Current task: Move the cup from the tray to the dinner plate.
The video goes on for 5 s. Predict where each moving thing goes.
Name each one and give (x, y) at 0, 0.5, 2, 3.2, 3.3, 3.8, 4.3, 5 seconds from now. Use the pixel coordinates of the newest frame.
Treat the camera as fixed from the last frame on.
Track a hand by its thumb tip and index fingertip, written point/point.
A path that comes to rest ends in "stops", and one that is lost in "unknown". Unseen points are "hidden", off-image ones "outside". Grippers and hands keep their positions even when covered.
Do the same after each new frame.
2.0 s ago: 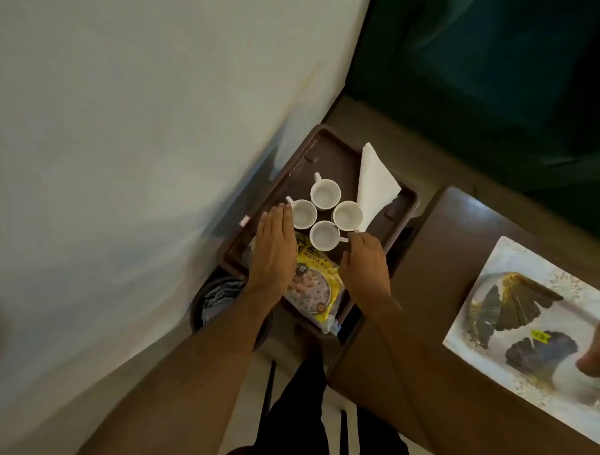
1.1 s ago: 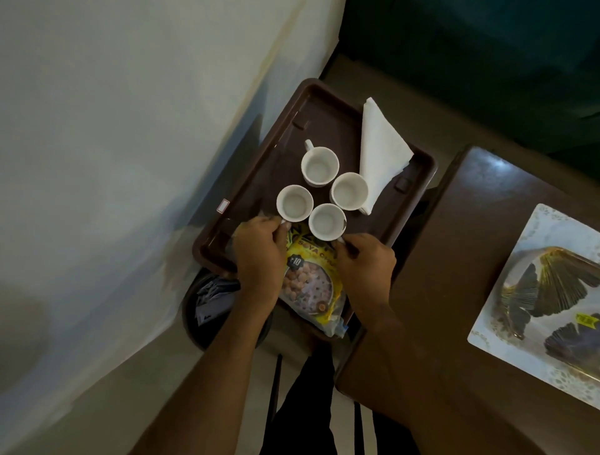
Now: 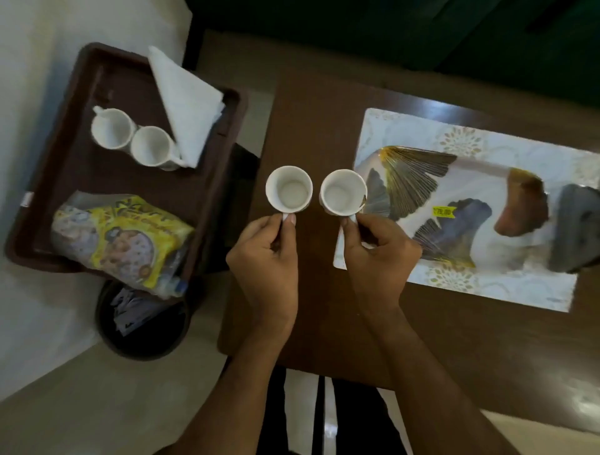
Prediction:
white cup: (289, 190) (419, 218) (434, 230) stops
white cup: (343, 192) (469, 226) (478, 237) stops
white cup: (113, 129) (113, 129) (113, 129) (113, 129) (113, 129) (113, 129) (115, 133) (107, 146)
left hand: (287, 218)/(286, 213) (417, 240)/(411, 234) (440, 252)/(434, 256) (275, 177)/(252, 146) (236, 161)/(212, 132) (127, 133)/(96, 100) (116, 149)/(101, 115) (107, 161)/(96, 157)
right hand: (353, 218)/(355, 218) (469, 251)/(470, 251) (474, 260)/(478, 267) (319, 183)/(356, 149) (279, 170)/(314, 132) (150, 158)/(165, 113) (152, 164)/(166, 123) (163, 165)/(177, 153)

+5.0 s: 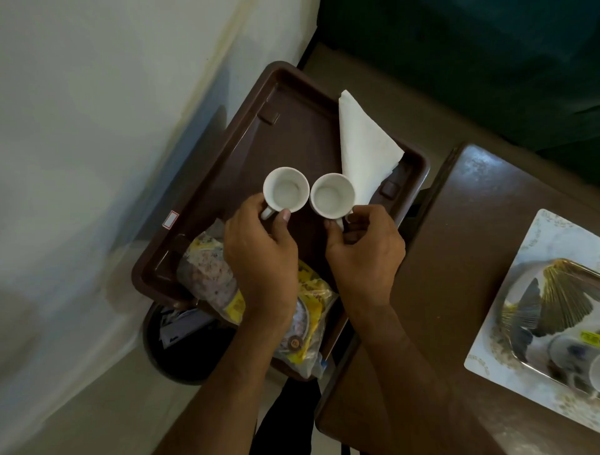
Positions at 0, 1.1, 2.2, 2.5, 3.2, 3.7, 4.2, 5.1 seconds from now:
white cup: (286, 190) (312, 209) outside outside outside outside outside outside
white cup: (333, 196) (361, 209) outside outside outside outside outside outside
left hand: (282, 207)/(267, 197) (321, 235)/(326, 238) outside outside outside outside outside outside
right hand: (330, 220)/(352, 214) (364, 238)/(362, 242) outside outside outside outside outside outside

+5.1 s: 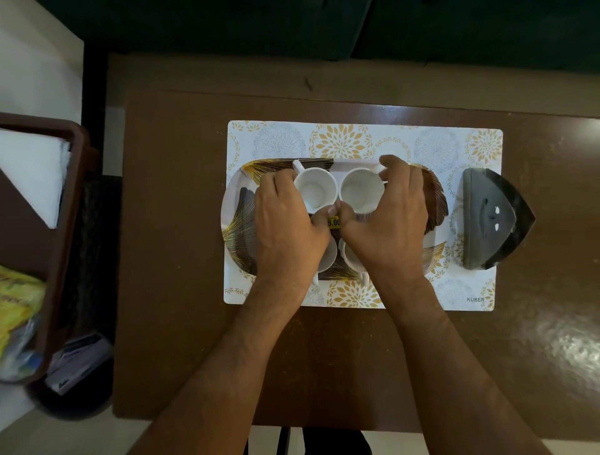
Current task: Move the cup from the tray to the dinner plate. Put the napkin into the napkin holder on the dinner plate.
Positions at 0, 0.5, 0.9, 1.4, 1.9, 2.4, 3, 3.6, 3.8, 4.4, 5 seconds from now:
folded white napkin: (36, 171) (36, 171) (36, 171) (36, 171) (36, 171) (36, 171) (36, 171) (18, 161) (17, 163) outside outside
left hand: (330, 204)/(293, 175) (326, 203)/(294, 164) (324, 207)/(297, 160) (322, 210)/(300, 160) (323, 209)/(296, 161) (268, 192)/(238, 153) outside outside outside outside outside
right hand: (338, 205)/(383, 164) (345, 210)/(382, 160) (347, 210)/(383, 162) (348, 209)/(384, 163) (346, 212)/(378, 169) (310, 199)/(353, 154) (48, 194)/(54, 144) (33, 191)/(31, 162) (22, 197)/(26, 167) outside outside

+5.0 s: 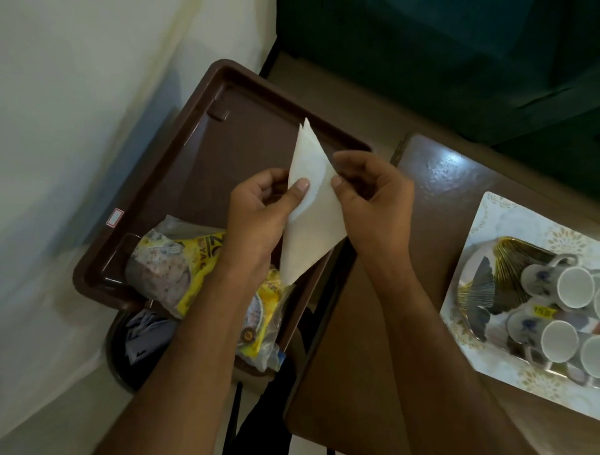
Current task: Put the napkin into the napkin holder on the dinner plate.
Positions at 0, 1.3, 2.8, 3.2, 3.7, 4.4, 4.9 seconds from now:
folded white napkin: (310, 205) (550, 303) outside outside outside outside outside
left hand: (302, 180)/(301, 172) (530, 258)/(513, 230) outside outside outside outside outside
right hand: (337, 177)/(339, 157) (561, 282)/(577, 260) outside outside outside outside outside

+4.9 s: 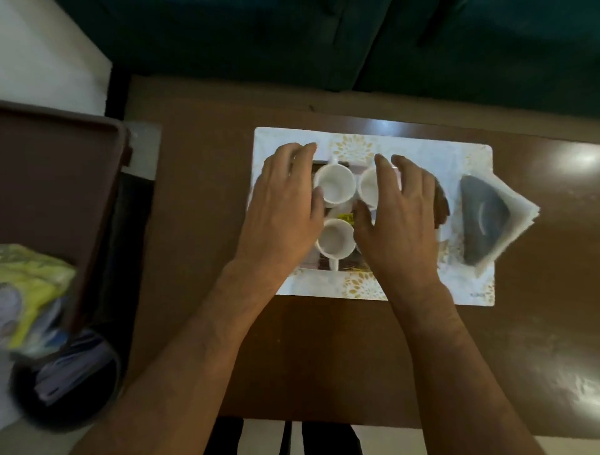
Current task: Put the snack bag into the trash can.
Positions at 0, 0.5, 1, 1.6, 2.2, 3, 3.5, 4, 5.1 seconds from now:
clear zip bag with blue seal: (33, 298) (33, 298) (33, 298) (57, 276) (77, 204) (114, 200) (109, 192) (65, 189) (34, 187)
yellow snack packet: (30, 293) (30, 293) (30, 293) (28, 297) (17, 235) (86, 211) (79, 202) (35, 206) outside
yellow snack packet: outside outside outside outside outside (26, 159) (21, 147) outside outside
left hand: (320, 186)/(311, 142) (106, 217)/(89, 182) (4, 277)/outside outside outside/(14, 210) (14, 226)/(0, 226) outside (93, 251)/(43, 202) outside
right hand: (357, 202)/(381, 159) (140, 206)/(147, 158) (10, 262)/(12, 227) outside/(17, 255) (2, 206)/(30, 190) (74, 189)/(93, 164) (77, 177)/(99, 158) (49, 170)/(73, 180) (19, 172)/(25, 131)

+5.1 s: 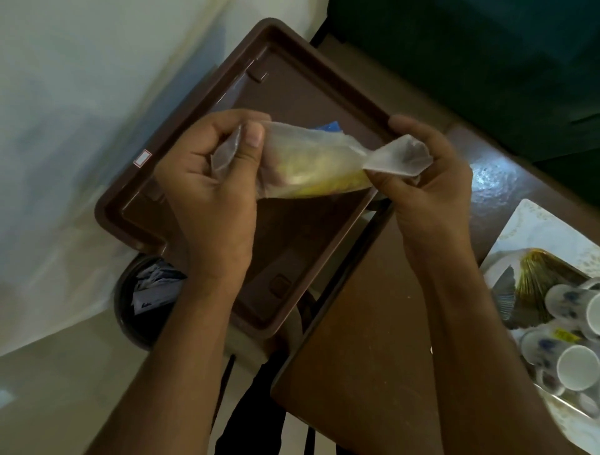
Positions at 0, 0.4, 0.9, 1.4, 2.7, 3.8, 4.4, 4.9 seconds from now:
clear zip bag with blue seal: (314, 161) (300, 167) (285, 153) (276, 125) (275, 104) (295, 128) (270, 114) (279, 147)
yellow snack packet: (314, 176) (307, 199) (303, 190) (298, 172) (287, 130) (300, 172) (296, 166) (293, 213)
yellow snack packet: (300, 155) (267, 183) (246, 173) (229, 149) (216, 163) (216, 163) hidden hidden
left hand: (255, 123)/(260, 118) (235, 163)/(236, 177) (201, 126)/(183, 121) (181, 127)/(141, 106) (189, 88)/(165, 70) (217, 120)/(192, 93) unknown
right hand: (368, 168)/(392, 127) (362, 159)/(367, 155) (364, 159)/(393, 140) (375, 141)/(376, 123) (378, 129)/(392, 73) (339, 158)/(395, 80) (382, 92)/(392, 99) (369, 91)/(424, 62)

